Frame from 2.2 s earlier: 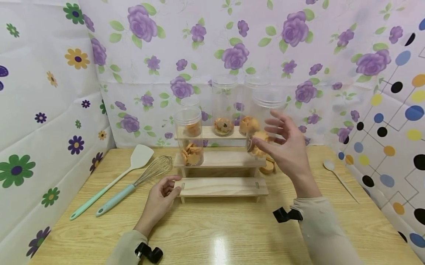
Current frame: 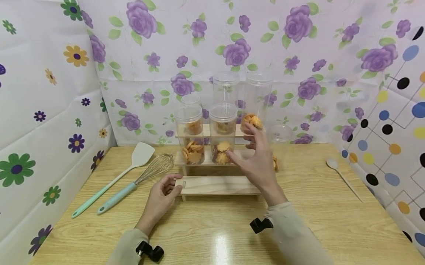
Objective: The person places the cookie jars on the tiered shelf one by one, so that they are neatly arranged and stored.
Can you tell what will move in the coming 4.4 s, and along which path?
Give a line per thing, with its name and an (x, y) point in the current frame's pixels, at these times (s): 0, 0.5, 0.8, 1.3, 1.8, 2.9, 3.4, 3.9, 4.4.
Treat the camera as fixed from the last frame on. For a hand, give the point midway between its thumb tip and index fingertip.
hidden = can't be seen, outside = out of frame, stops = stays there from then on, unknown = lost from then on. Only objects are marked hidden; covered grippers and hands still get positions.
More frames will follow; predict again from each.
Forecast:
clear jar of round biscuits: (276, 149) (276, 149) (276, 149) (276, 149) (275, 149) (292, 136) (295, 125) (276, 128) (260, 134)
right hand: (232, 137) (265, 128) (282, 127) (280, 137) (273, 146) (284, 137) (289, 127) (270, 130) (257, 134)

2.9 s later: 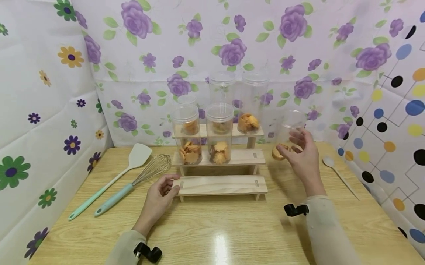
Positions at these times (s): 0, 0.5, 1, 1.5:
clear jar of round biscuits: (288, 135) (291, 124) (271, 127) (256, 134)
right hand: (281, 137) (286, 126) (266, 129) (254, 133)

